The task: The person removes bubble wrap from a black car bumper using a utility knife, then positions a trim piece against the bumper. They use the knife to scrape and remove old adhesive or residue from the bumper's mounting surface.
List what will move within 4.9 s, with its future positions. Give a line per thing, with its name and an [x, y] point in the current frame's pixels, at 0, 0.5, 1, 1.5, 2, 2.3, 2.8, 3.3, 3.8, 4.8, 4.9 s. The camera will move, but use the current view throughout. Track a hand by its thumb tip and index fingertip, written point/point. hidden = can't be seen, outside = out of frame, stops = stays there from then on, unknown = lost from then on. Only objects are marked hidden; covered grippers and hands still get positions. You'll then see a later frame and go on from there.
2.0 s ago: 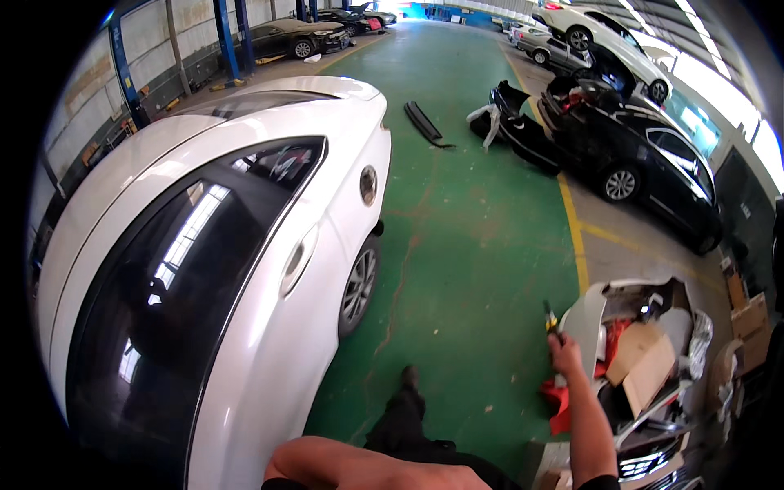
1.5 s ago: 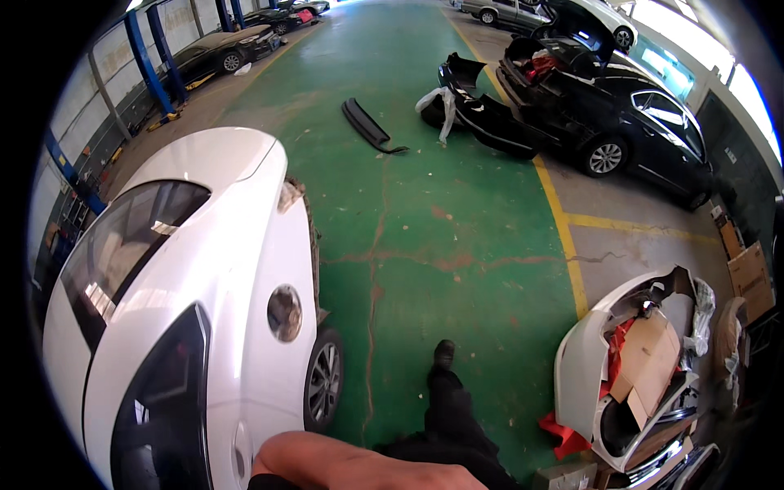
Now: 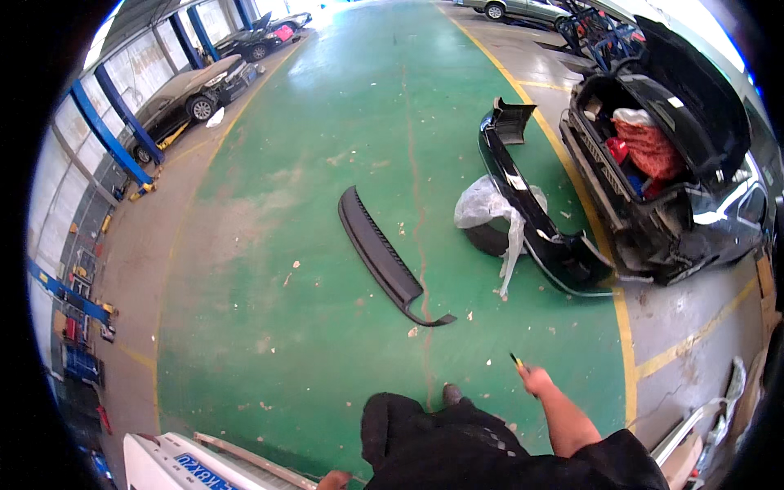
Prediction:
yellow and black utility knife: [519, 365] [463, 268] [478, 300] [475, 170] [363, 202] [325, 163] [334, 144] [382, 232] [500, 231] [475, 239] [468, 240]
bubble wrap sheet: [492, 211] [492, 211] [492, 211] [492, 211] [492, 211] [492, 211] [492, 211] [492, 211] [492, 211] [491, 226] [489, 232]
left hand: [354, 479]/[353, 473] [328, 326]/[328, 329] [317, 213]/[316, 218] [397, 136]/[396, 139] [449, 128]/[447, 131] [453, 146]/[451, 149] [461, 175]/[461, 178] [441, 138]/[441, 139] [478, 154]/[483, 155] [507, 229]/[506, 227] [502, 231]/[499, 230]
right hand: [521, 370]/[530, 381] [465, 275]/[478, 285] [471, 294]/[471, 306] [468, 167]/[465, 178] [364, 194]/[353, 195] [329, 160]/[321, 157] [337, 141]/[329, 138] [380, 222]/[376, 227] [502, 219]/[494, 228] [475, 230]/[473, 235] [468, 230]/[466, 236]

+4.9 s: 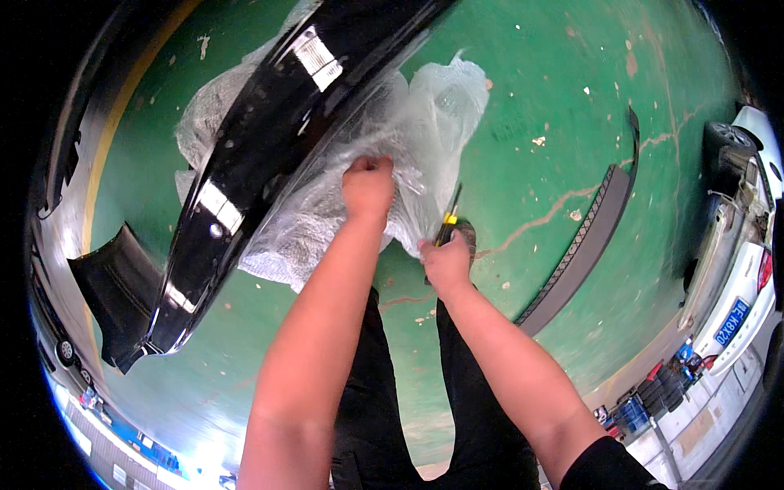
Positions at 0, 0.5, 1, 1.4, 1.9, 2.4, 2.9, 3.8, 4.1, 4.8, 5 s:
yellow and black utility knife: [447, 228] [480, 284] [450, 244] [390, 226] [462, 231] [468, 225] [596, 266] [593, 312] [616, 254] [512, 282] [565, 266]
bubble wrap sheet: [361, 181] [375, 198] [370, 199] [362, 201] [365, 202] [376, 185] [386, 191] [394, 206] [395, 203] [394, 197] [389, 200]
strip of clear packing tape: hidden hidden hidden hidden hidden [472, 270] [545, 266] [555, 301] [548, 289] [498, 279] [543, 257]
left hand: [388, 158]/[377, 166] [418, 252]/[415, 259] [402, 258]/[399, 254] [436, 293]/[441, 283] [438, 283]/[451, 270] [422, 243]/[401, 225] [403, 235]/[401, 228] [488, 255]/[489, 221] [467, 248]/[478, 227] [438, 257]/[439, 253] [402, 254]/[408, 250]
right hand: [422, 243]/[437, 237] [460, 292]/[469, 291] [426, 258]/[439, 251] [395, 257]/[413, 235] [451, 256]/[463, 247] [455, 250]/[465, 243] [578, 283]/[583, 276] [578, 319]/[580, 316] [594, 257]/[593, 256] [518, 288]/[522, 278] [560, 270]/[565, 261]

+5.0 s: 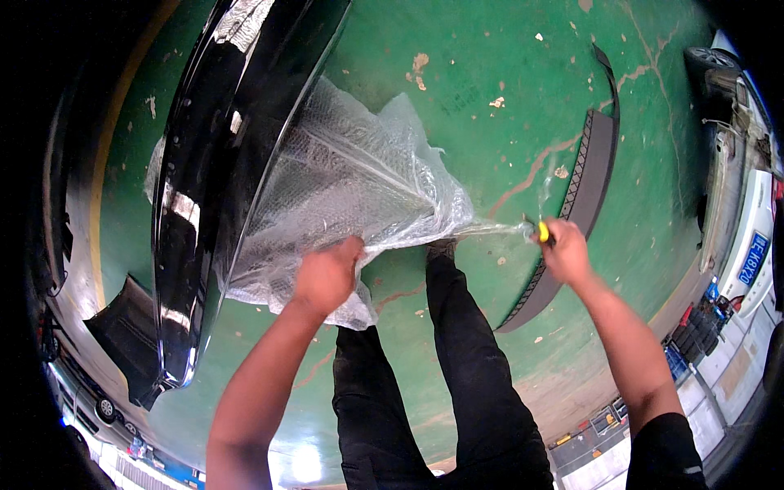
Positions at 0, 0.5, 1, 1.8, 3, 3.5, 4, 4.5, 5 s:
yellow and black utility knife: [543, 233] [560, 158] [541, 271] [617, 227] hidden hidden [658, 346] [756, 267] hidden
bubble wrap sheet: [343, 202] [363, 198] [361, 186] [251, 163] [331, 205] [331, 205] [331, 205] [321, 238] [324, 254]
strip of clear packing tape: [514, 228] [525, 171] [483, 241] [512, 178] [731, 282] [746, 377] [581, 422] [730, 357] hidden
left hand: [349, 256]/[354, 251] [317, 280]/[311, 262] [397, 198]/[421, 171] [219, 242]/[213, 236] [535, 121]/[569, 131] [768, 270]/[763, 286] [705, 409]/[678, 393] [499, 197]/[486, 124] [280, 411]/[290, 413]
right hand: [537, 239]/[541, 227] [540, 173]/[549, 178] [514, 277]/[527, 274] [613, 231]/[618, 232] unknown

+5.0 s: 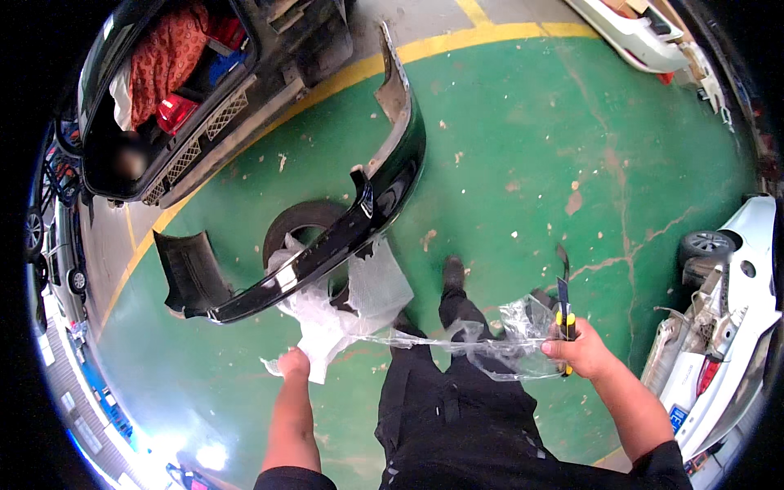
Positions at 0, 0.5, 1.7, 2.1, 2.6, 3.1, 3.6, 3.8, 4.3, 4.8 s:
yellow and black utility knife: [566, 326] hidden [713, 276] [678, 279] [322, 434] [298, 468] [275, 437] [269, 428] [298, 383] [328, 371]
strip of clear packing tape: [508, 341] [766, 266] [685, 240] [534, 161] stops
small blue screwdriver: hidden hidden [397, 306] [380, 339] [387, 358] [396, 381] [335, 366] [295, 392] [327, 382] [323, 338]
left hand: [297, 352]/[297, 357] [264, 400]/[267, 405] [407, 332]/[397, 316] [397, 357]/[387, 345] [375, 450]/[381, 415] [311, 465]/[323, 457] [294, 430]/[297, 423] [290, 417]/[287, 410] [314, 375]/[316, 376] [339, 371]/[342, 373]

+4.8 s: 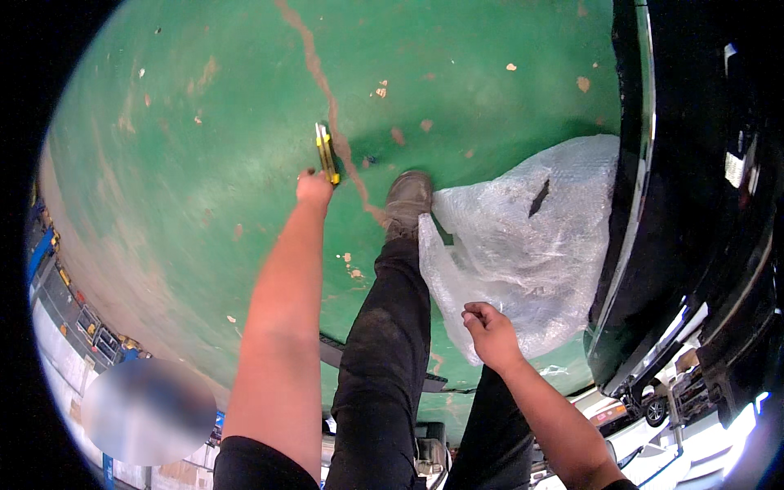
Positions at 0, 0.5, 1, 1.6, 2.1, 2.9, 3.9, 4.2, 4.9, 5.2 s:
yellow and black utility knife: [327, 154] [356, 137] stops
black car bumper: [692, 184] [692, 184] [666, 279] [689, 411] outside outside outside outside [666, 475] outside
bubble wrap sheet: [527, 245] [527, 245] [529, 270] hidden hidden [566, 336] [668, 258] [649, 230] [614, 225] [614, 225]
left hand: [327, 174]/[317, 171] [495, 294]/[487, 275] [577, 334]/[580, 309] outside/[704, 468] outside outside outside outside outside outside
right hand: [470, 317]/[470, 310] [672, 365]/[695, 358] [680, 351]/[676, 345] [670, 472]/[668, 464] outside [532, 386]/[525, 383] [728, 299]/[726, 288] [725, 264]/[733, 257] [642, 463]/[626, 451] outside/[616, 482]

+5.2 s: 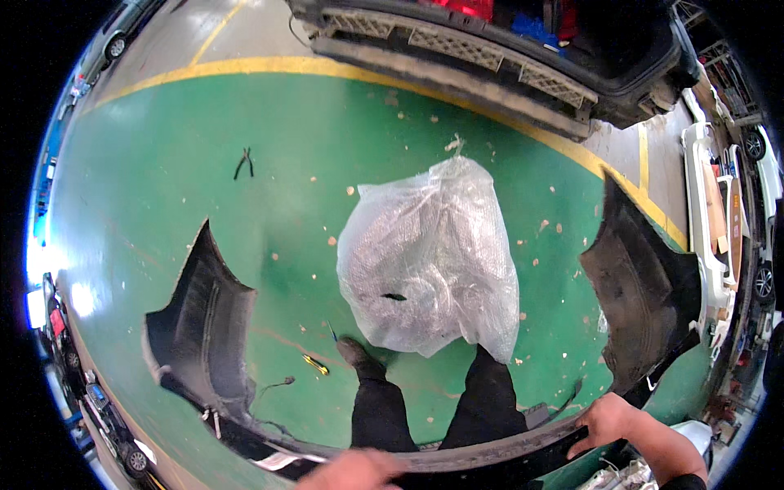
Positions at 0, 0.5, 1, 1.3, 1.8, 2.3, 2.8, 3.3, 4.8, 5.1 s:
black car bumper: [447, 468] outside outside outside outside outside outside [430, 433] [402, 353] [403, 354]
left hand: outside/[396, 469] outside/[314, 470] [176, 478]/[152, 437] [179, 480]/[152, 445] [176, 473]/[152, 439] [173, 477]/[164, 446] [226, 477]/[224, 441] [295, 430]/[288, 422] [330, 377]/[332, 370] [331, 374]/[333, 368]
right hand: [570, 456]/[587, 431] outside/[586, 477] outside outside outside outside outside [523, 442]/[536, 433] [488, 393]/[486, 386] [489, 394]/[487, 387]

